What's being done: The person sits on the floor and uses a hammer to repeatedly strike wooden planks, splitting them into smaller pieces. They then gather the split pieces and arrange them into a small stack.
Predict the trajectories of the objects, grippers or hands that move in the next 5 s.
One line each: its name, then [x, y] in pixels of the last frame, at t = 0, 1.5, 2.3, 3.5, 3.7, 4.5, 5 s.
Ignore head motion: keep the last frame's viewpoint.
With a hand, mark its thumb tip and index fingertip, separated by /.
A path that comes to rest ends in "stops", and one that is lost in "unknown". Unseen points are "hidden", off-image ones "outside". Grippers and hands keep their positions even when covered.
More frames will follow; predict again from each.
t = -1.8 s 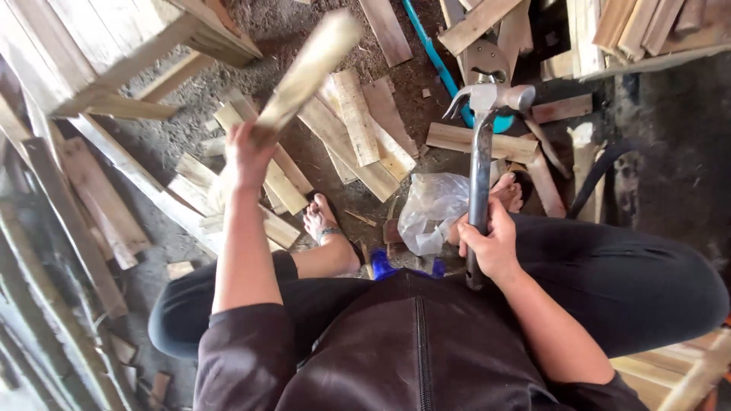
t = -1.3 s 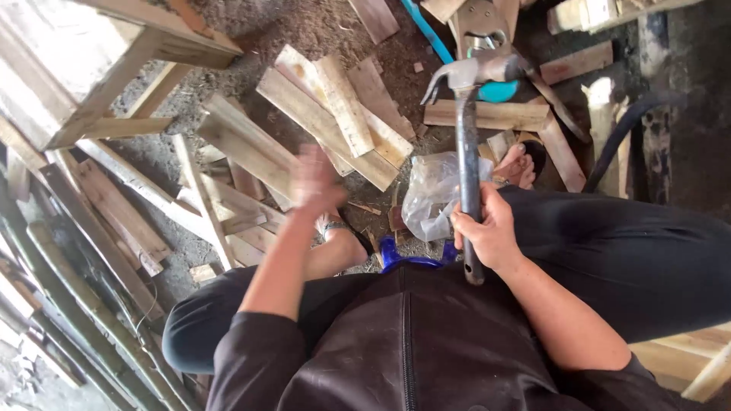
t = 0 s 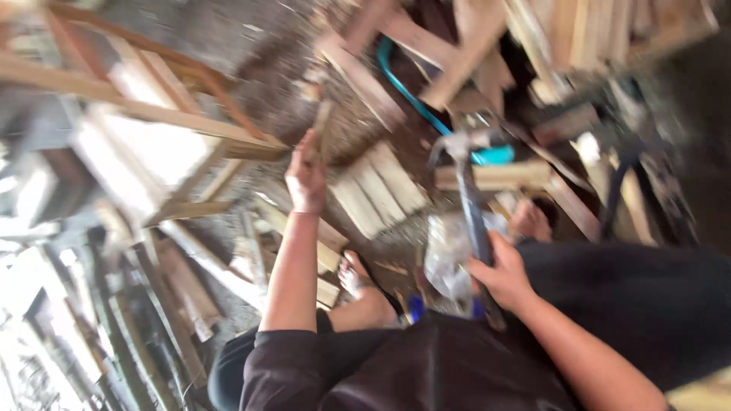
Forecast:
claw hammer: [472, 208] [447, 178] [408, 196] [401, 214] [399, 221] [403, 205] [394, 208]
two-plank wooden panel with crosspiece: [321, 131] [356, 210] [359, 213] [323, 164] [326, 156] [326, 148] [320, 165]
left hand: [316, 163]/[311, 138] [380, 168]/[380, 168] [317, 263]/[314, 280] [289, 164]/[277, 155] [295, 155]/[278, 142] [287, 148]/[273, 134] [286, 180]/[284, 165]
right hand: [470, 263]/[472, 249] [441, 228]/[448, 213] [413, 235]/[416, 218] [424, 244]/[429, 228] [416, 246]/[425, 236] [420, 237]/[426, 223] [414, 235]/[421, 224]

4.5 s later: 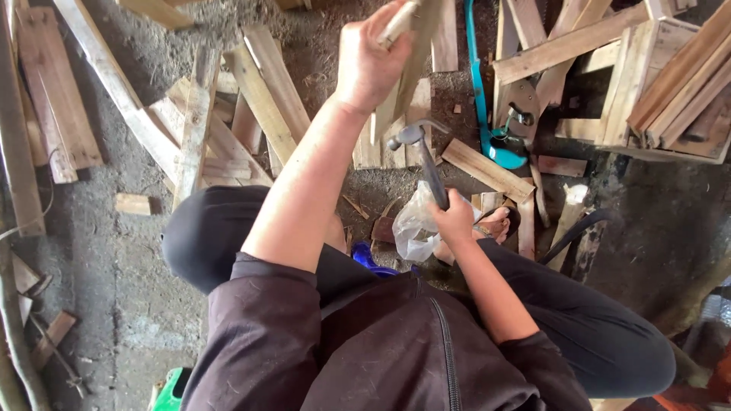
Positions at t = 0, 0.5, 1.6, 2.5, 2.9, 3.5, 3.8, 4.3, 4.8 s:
claw hammer: [428, 166] [413, 162] [413, 163] [418, 159] [434, 160] [538, 132] [538, 123] [525, 122] [515, 116]
two-plank wooden panel with crosspiece: [409, 57] [402, 75] [387, 59] [396, 49] [397, 40] [372, 101] [390, 112] [388, 125] [389, 125]
left hand: [403, 28]/outside [393, 70]/[405, 49] [389, 65]/[396, 34] [395, 57]/[397, 28] [388, 46]/[391, 24] [268, 79]/[269, 58] [298, 110]/[307, 97] [319, 130]/[332, 126] [316, 132]/[329, 127]
right hand: [429, 205]/[440, 195] [419, 199]/[430, 192] [421, 189]/[430, 182] [418, 184]/[428, 178] [432, 195]/[441, 196] [503, 161]/[512, 142] [490, 157]/[503, 143] [460, 167]/[483, 149] [454, 155]/[474, 135]

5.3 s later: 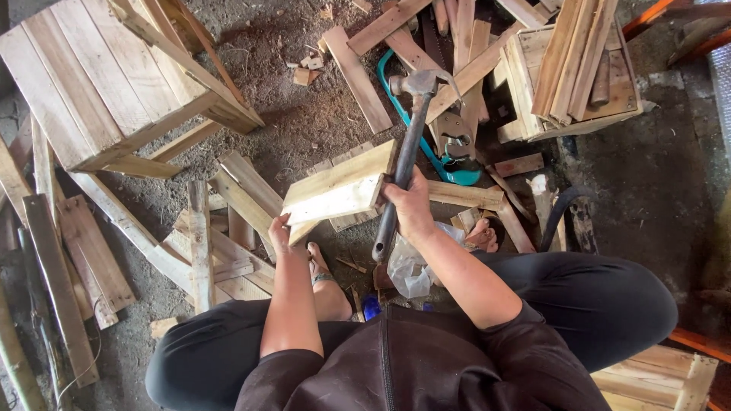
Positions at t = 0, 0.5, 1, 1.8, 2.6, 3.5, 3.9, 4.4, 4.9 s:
claw hammer: [408, 153] [393, 148] [364, 163] [436, 163] [400, 187] [398, 212] [373, 183] [365, 169] [378, 170]
two-plank wooden panel with crosspiece: [338, 187] [348, 180] [339, 175] [311, 191] [332, 169] stops
left hand: [284, 214]/[295, 207] [288, 211]/[283, 205] [349, 205]/[348, 194] [355, 188]/[363, 180] [367, 175]/[367, 152] [368, 173]/[370, 156] [372, 176]/[371, 153] [366, 173]/[368, 150] [366, 171]/[368, 150]
right hand: [380, 183]/[387, 170] [370, 182]/[373, 167] [350, 200]/[359, 189] [437, 193]/[441, 164] [417, 212]/[412, 188] [413, 240]/[405, 209] [392, 222]/[390, 204] [393, 181]/[388, 192] [429, 167]/[411, 182]

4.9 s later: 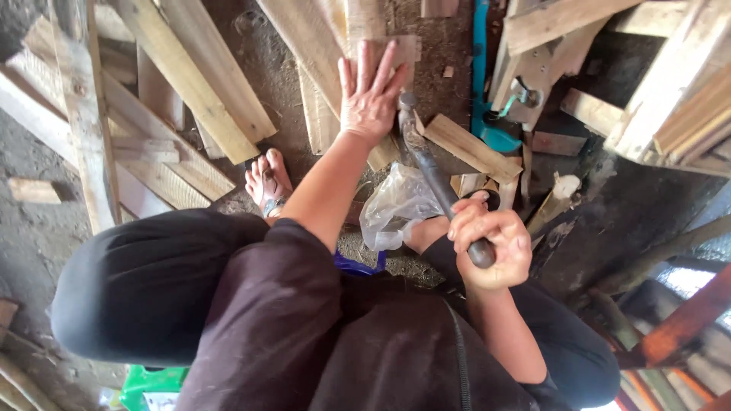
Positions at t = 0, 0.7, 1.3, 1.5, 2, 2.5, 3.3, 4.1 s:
claw hammer: [434, 174] [478, 204] [559, 214] [572, 206] [636, 161] [532, 217] [296, 384] [372, 253]
left hand: [390, 92]/[407, 61] [473, 202]/[466, 203] [486, 306]/[498, 272] [505, 265]/[509, 262] [489, 117]/[472, 128] [325, 137]/[304, 154] [127, 320]/[146, 335] [420, 379]/[420, 378]
right hand: [521, 235]/[477, 229] [459, 119]/[447, 118] [418, 104]/[400, 119] [415, 107]/[407, 106] [412, 108]/[408, 107] [418, 135]/[407, 129] [368, 253]/[369, 249] [385, 238]/[367, 233]

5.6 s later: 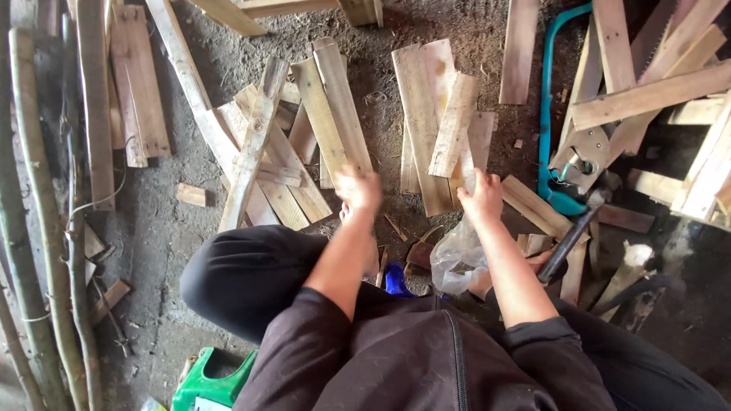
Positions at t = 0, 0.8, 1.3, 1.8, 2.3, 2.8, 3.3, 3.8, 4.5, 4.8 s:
short yellowish plank: [321, 120] [319, 120] [313, 125] [303, 123] [293, 112] [303, 112] hidden hidden [321, 126] [321, 126]
left hand: [372, 176]/[361, 170] [343, 159]/[324, 164] [322, 161]/[314, 169] [314, 160]/[317, 163] [318, 159]/[303, 150] [372, 124]/[368, 116] [439, 142]/[436, 112] [468, 197]/[462, 183] [351, 299]/[351, 297] [291, 278]/[292, 276]
right hand: [462, 190]/[478, 169] [471, 187]/[485, 176] [476, 193]/[488, 178] [484, 200]/[493, 189] [478, 211]/[488, 197] [470, 240]/[476, 231] [431, 261]/[433, 249] outside [622, 370]/[608, 347] [585, 278]/[576, 262]

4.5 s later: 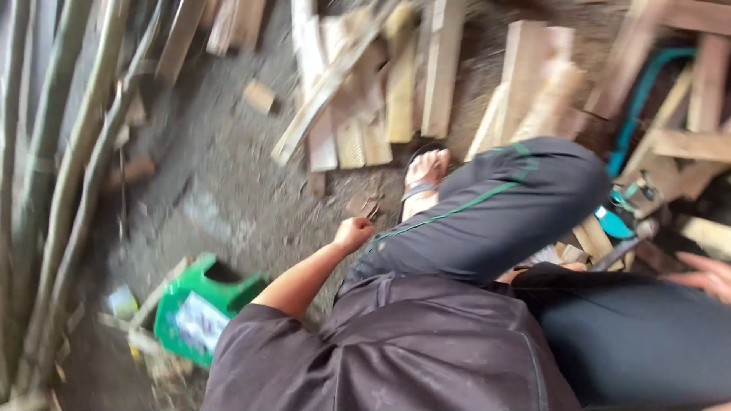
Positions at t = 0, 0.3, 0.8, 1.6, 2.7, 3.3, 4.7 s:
long weathered wooden batten: [331, 82] [331, 82] [280, 63] [207, 127] stops
two-plank wooden panel with crosspiece: [535, 89] [535, 89] [535, 89] [535, 89] [535, 89] [535, 89] [485, 27]
three-plank wooden panel with crosspiece: [352, 103] [352, 103] [352, 103] [352, 103] [287, 77] [291, 75] [326, 20]
left hand: [371, 227]/[370, 227] [309, 202]/[310, 200] [279, 145]/[244, 128] [289, 107]/[295, 68] [269, 93]/[262, 104] [280, 109]/[277, 101] [473, 29]/[468, 7]
right hand: [657, 267]/[638, 253] [624, 177]/[610, 169] [627, 181]/[614, 172] [684, 165]/[668, 159] [695, 165]/[680, 160] outside/[718, 135] [489, 94]/[491, 78]

